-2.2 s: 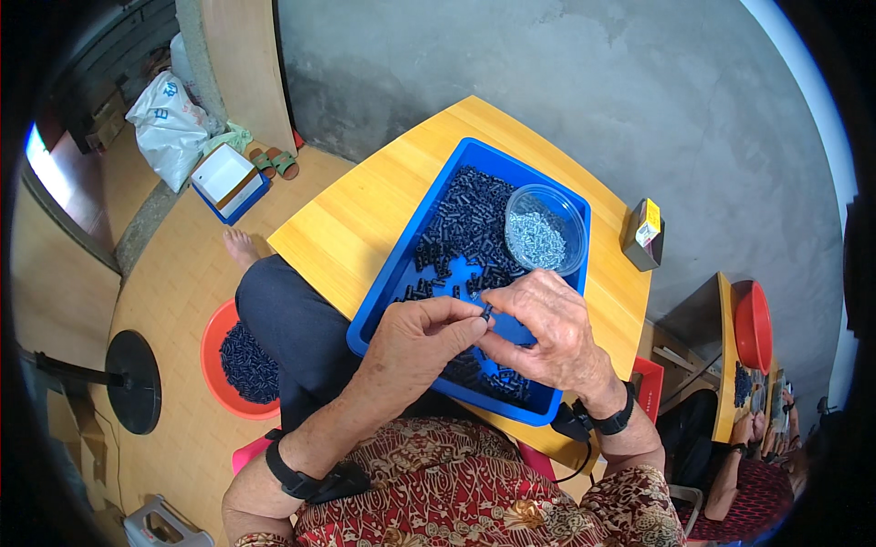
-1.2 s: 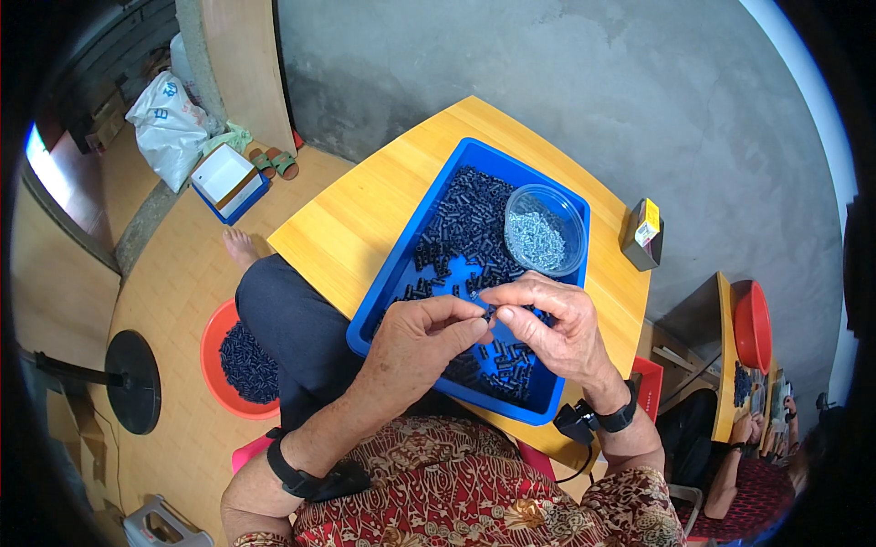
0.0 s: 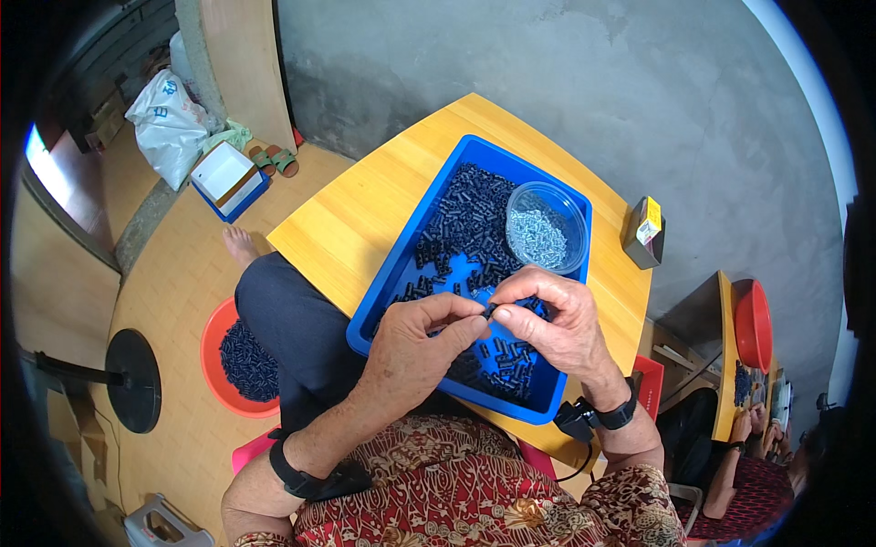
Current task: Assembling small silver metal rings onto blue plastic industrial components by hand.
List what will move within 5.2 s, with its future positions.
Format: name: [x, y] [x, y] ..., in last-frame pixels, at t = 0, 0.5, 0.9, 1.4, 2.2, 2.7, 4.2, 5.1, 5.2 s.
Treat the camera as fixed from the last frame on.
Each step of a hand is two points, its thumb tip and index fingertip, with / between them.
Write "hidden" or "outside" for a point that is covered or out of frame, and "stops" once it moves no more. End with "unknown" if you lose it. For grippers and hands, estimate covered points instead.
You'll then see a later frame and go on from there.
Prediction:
dark blue plastic component with metal ring: [489, 312] [487, 312] [488, 310] [504, 307] [512, 285] [473, 278] [424, 276] stops
left hand: [482, 324]/[485, 320] [482, 323]/[485, 319] [483, 322]/[485, 316] [500, 320]/[499, 310] [501, 305]/[502, 289] [464, 293]/[468, 274] [413, 277]/[418, 267] [417, 286]/[425, 283] [419, 286]/[426, 283]
right hand: [498, 314]/[497, 303] [497, 312]/[497, 308] [504, 310]/[499, 300] [519, 308]/[512, 291] [529, 286]/[525, 277] [491, 276]/[484, 268] [428, 302]/[434, 249] [430, 305]/[441, 272] [429, 305]/[442, 273]

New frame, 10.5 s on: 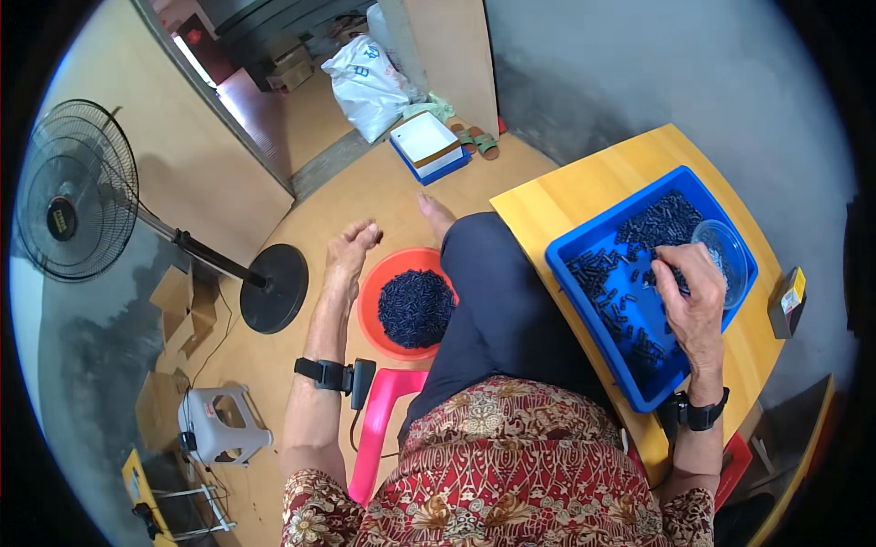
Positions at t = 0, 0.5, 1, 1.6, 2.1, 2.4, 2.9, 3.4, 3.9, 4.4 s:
left hand: [378, 218]/[380, 218] [422, 235]/[427, 230] [513, 277]/[516, 249] [584, 351]/[604, 334] [610, 368]/[628, 344] [611, 355]/[624, 332] [636, 315]/[629, 310] [640, 313]/[635, 309] [641, 309]/[642, 315] [639, 303]/[638, 312]
right hand: [657, 266]/[663, 257] [660, 266]/[665, 258] [685, 260]/[689, 255] [671, 295]/[671, 290] [654, 328]/[655, 310] [647, 322]/[648, 313] [653, 320]/[660, 314] [644, 320]/[657, 310] [632, 319]/[649, 308] [628, 322]/[648, 303]

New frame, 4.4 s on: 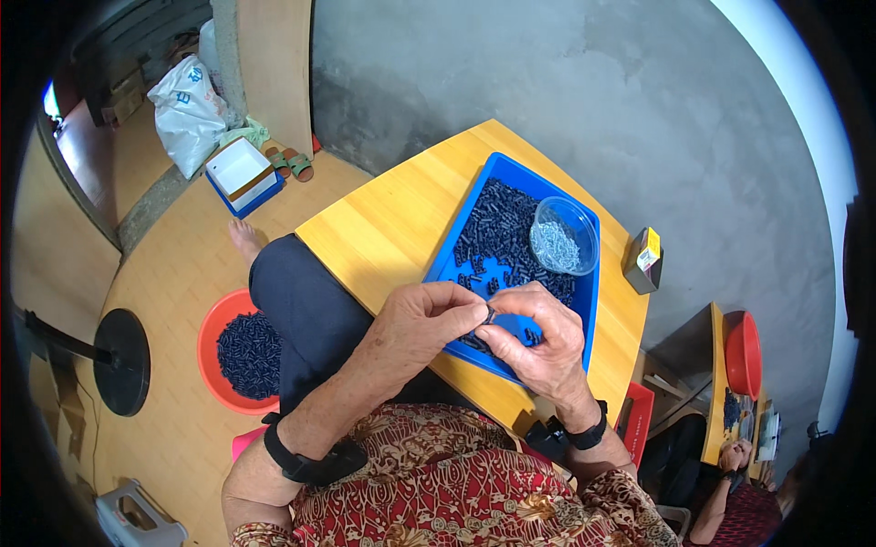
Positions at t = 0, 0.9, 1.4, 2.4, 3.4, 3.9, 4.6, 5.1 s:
dark blue plastic component: [489, 315] [474, 318] [469, 320] [473, 305] [475, 314] [480, 315] stops
small silver metal ring: hidden hidden hidden [504, 305] [479, 312] [506, 307] [503, 311] [489, 315]
left hand: [485, 310]/[486, 317] [470, 324]/[469, 321] [464, 324]/[459, 316] [471, 313]/[470, 310] [469, 319]/[469, 312] [476, 325]/[475, 315] stops
right hand: [478, 331]/[496, 308] [535, 317]/[546, 293] [539, 301]/[537, 291] [509, 313]/[512, 306] [492, 318]/[492, 306] [510, 316]/[509, 305] [506, 322]/[508, 311] [501, 326]/[501, 315]

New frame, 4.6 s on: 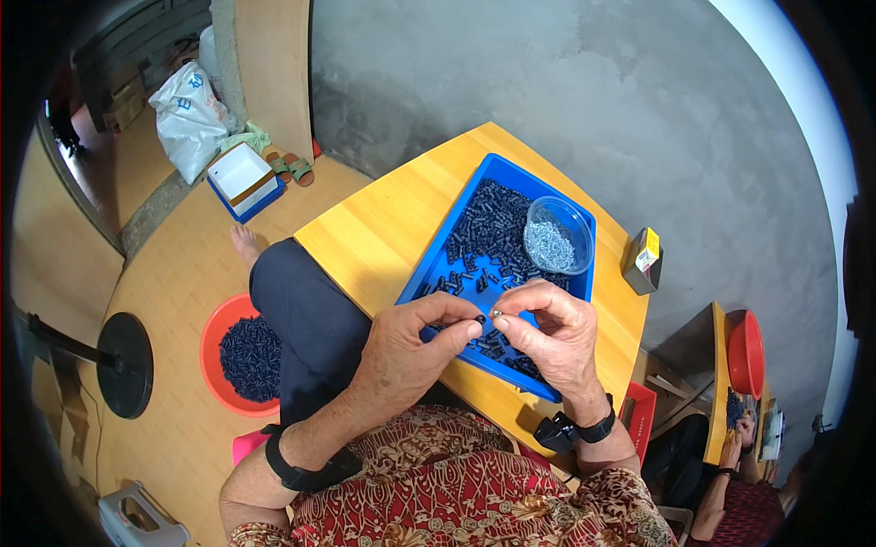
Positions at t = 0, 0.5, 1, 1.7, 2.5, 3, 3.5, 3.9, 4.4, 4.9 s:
dark blue plastic component: [479, 319] [478, 320] [478, 320] [479, 316] [483, 323] [479, 326] [453, 303] stops
small silver metal ring: [495, 313] [482, 317] [481, 318] [480, 315] hidden hidden [452, 302] stops
left hand: [476, 330]/[474, 321] [472, 329]/[468, 319] [474, 327]/[469, 321] [470, 321]/[476, 318] [477, 331]/[481, 328] [475, 333]/[478, 331] [449, 310]/[454, 304] stops
right hand: [498, 324]/[500, 313] [494, 328]/[493, 317] [489, 328]/[493, 315] [485, 325]/[492, 311] [475, 335]/[489, 324] [486, 343]/[496, 317] [544, 297]/[539, 285] [547, 305]/[536, 291] [548, 305]/[534, 286] [531, 296]/[522, 284]

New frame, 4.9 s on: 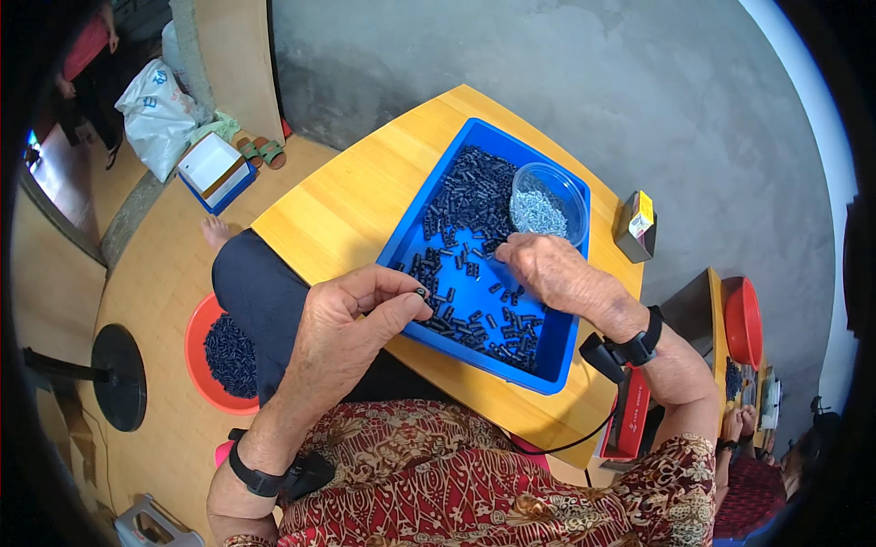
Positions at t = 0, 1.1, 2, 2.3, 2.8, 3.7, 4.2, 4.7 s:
dark blue plastic component: [422, 293] [433, 299] [462, 317] stops
dark blue plastic component: hidden [507, 280] [470, 310] [470, 311] [469, 312] [462, 320] stops
left hand: [416, 301]/[421, 292] [428, 306]/[432, 301] [454, 328]/[458, 322] [454, 330]/[458, 321] [457, 331]/[456, 320] [453, 334]/[452, 326] [451, 327]/[455, 323] [449, 323]/[459, 322]
right hand: [517, 270]/[506, 258] [511, 281]/[501, 269] [474, 320]/[472, 300] [475, 323]/[472, 303] [475, 324]/[472, 304] [468, 327]/[467, 315] [449, 343]/[458, 309] [444, 336]/[453, 303]

